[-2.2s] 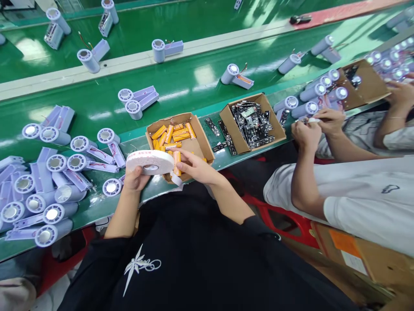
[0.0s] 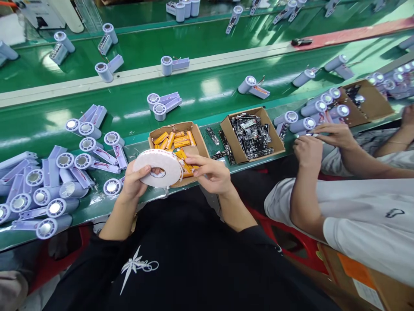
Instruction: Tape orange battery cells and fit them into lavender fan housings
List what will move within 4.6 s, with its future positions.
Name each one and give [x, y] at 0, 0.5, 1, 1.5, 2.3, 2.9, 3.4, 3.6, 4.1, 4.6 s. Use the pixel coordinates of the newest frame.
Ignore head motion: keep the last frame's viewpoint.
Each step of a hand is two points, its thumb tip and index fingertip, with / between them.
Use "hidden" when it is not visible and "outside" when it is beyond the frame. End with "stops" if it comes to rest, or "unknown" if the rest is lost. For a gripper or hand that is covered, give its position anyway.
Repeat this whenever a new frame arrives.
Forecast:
white tape roll: [158, 168] [164, 164] [179, 156] [177, 150] [177, 150] [177, 150] [181, 150] [175, 148] [160, 151] [159, 150]
orange battery cell: [183, 156] [200, 155] [247, 132] [244, 159] [193, 108] [204, 107] [221, 105] [233, 103] stops
lavender fan housing: [166, 107] [166, 107] [166, 107] [180, 99] [186, 110] [191, 107] [225, 97] stops
left hand: [152, 167]/[155, 162] [163, 163]/[161, 160] [184, 157]/[176, 135] [178, 115]/[179, 110] [190, 111]/[187, 107] [197, 108]/[194, 103] [180, 160]/[182, 153] [167, 164]/[178, 155] [163, 170]/[168, 155] [163, 169]/[166, 152]
right hand: [190, 177]/[192, 176] [187, 167]/[187, 152] [252, 133]/[252, 124] [234, 162]/[243, 147] [192, 117]/[188, 108] [190, 118]/[190, 114] [199, 117]/[197, 112] [199, 141]/[194, 140] [171, 186]/[179, 185] [185, 187]/[187, 195]

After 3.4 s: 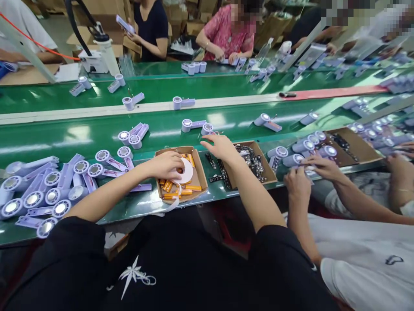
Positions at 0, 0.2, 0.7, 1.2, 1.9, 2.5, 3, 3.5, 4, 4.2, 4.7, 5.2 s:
white tape roll: [183, 169] [178, 167] [164, 167] [163, 167] [156, 164] [158, 162] [161, 163] [161, 163] [159, 167] [160, 168] [157, 166] [148, 164]
orange battery cell: [231, 136] [243, 135] stops
orange battery cell: hidden hidden hidden hidden hidden hidden hidden hidden [210, 171] [185, 191] [214, 204] [200, 197]
left hand: [180, 178]/[184, 171] [169, 180]/[180, 173] [165, 184]/[170, 172] [164, 183]/[169, 169] [156, 178]/[163, 165] [157, 177]/[163, 163] [161, 177]/[166, 164] [161, 178]/[167, 164] [158, 183]/[163, 170] [162, 183]/[163, 171] [162, 184]/[161, 170] [148, 179]/[153, 165]
right hand: [201, 143]/[200, 139] [198, 162]/[194, 161] [169, 201]/[177, 201] [182, 202]/[184, 211] [176, 213]/[181, 220] [181, 190]/[180, 192] [181, 192]/[179, 191] [182, 195]/[184, 190] [204, 173]/[197, 166] [174, 191]/[174, 188] [187, 203]/[190, 209] unknown

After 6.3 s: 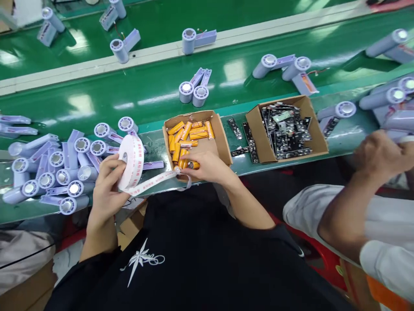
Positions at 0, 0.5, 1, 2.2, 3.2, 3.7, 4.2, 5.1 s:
white tape roll: [131, 162] [139, 159] [146, 157] [148, 151] [182, 150] [207, 150] [216, 158] hidden
orange battery cell: [193, 164] [185, 169] [202, 177] [194, 170] [207, 155] [249, 162] stops
right hand: [180, 170]/[178, 161] [178, 172]/[180, 170] [182, 179]/[175, 171] [173, 165]/[176, 168] [186, 154]/[188, 158] [230, 154]/[230, 160] [235, 156]/[232, 162] [237, 159]/[234, 161]

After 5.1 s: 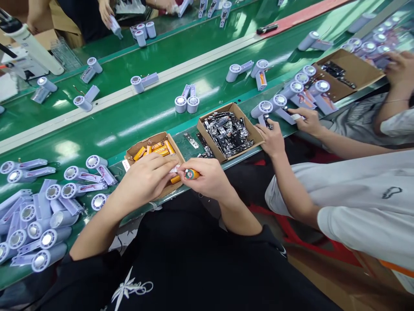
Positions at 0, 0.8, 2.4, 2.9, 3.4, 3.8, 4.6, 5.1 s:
white tape roll: hidden hidden hidden [91, 289] [66, 267] [102, 224] [72, 210] [131, 206]
orange battery cell: [191, 174] [193, 170] hidden hidden [117, 161] [153, 208] [173, 189] [153, 187]
lavender fan housing: [182, 100] [182, 100] hidden [102, 229] [100, 207] stops
lavender fan housing: [193, 101] [193, 101] hidden [124, 145] [122, 166] stops

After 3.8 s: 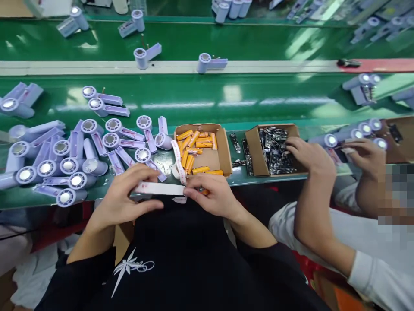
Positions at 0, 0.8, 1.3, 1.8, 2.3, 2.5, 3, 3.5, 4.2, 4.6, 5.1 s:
white tape roll: [158, 188] [139, 164] [180, 180] [197, 208] [197, 133] stops
orange battery cell: [204, 191] [216, 182] [207, 173] [310, 156] [256, 177] [258, 172] [203, 97] [217, 99] [240, 103] stops
orange battery cell: hidden hidden hidden hidden hidden hidden hidden hidden hidden [228, 186] [252, 218]
lavender fan housing: [163, 136] [163, 136] [163, 136] [163, 136] [164, 133] [171, 115] [189, 105] [191, 106] [233, 98] stops
strip of tape backing: [178, 162] [178, 162] [178, 162] [178, 162] [178, 162] [178, 162] [178, 162] [178, 162] [214, 173] [280, 197] outside
left hand: [162, 200]/[160, 176] [131, 168]/[119, 145] [197, 184]/[193, 151] [205, 194]/[201, 174] [166, 149]/[158, 137] [162, 127]/[170, 116] [189, 100]/[187, 103] [192, 98]/[192, 100] [189, 161]/[189, 152] [229, 195]/[223, 191] [259, 238]/[242, 218]
right hand: [181, 190]/[183, 191] [205, 179]/[203, 179] [209, 186]/[199, 165] [305, 152]/[291, 136] [265, 173]/[270, 166] [265, 157]/[273, 152] [199, 98]/[200, 91] [190, 109]/[191, 106] [216, 169]/[216, 159] [293, 191]/[279, 181] outside

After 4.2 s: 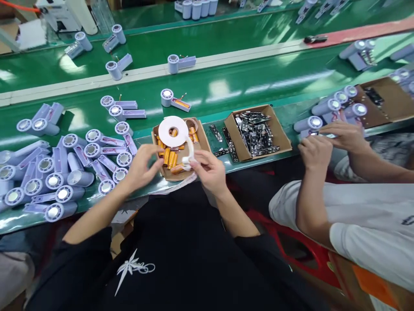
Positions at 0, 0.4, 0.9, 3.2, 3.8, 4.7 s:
white tape roll: [173, 131] [173, 131] [173, 131] [173, 131] [173, 131] [158, 147]
orange battery cell: hidden [208, 176] [242, 204] hidden [190, 195] hidden
strip of tape backing: [188, 164] [252, 175] outside hidden hidden hidden
left hand: [163, 157]/[164, 149] [210, 184]/[206, 182] [251, 222]/[235, 207] [180, 195]/[181, 187] [181, 183]/[185, 190] [146, 158]/[159, 155]
right hand: [190, 160]/[191, 151] [263, 168]/[253, 162] outside [181, 192]/[182, 187] [190, 206]/[185, 199] unknown

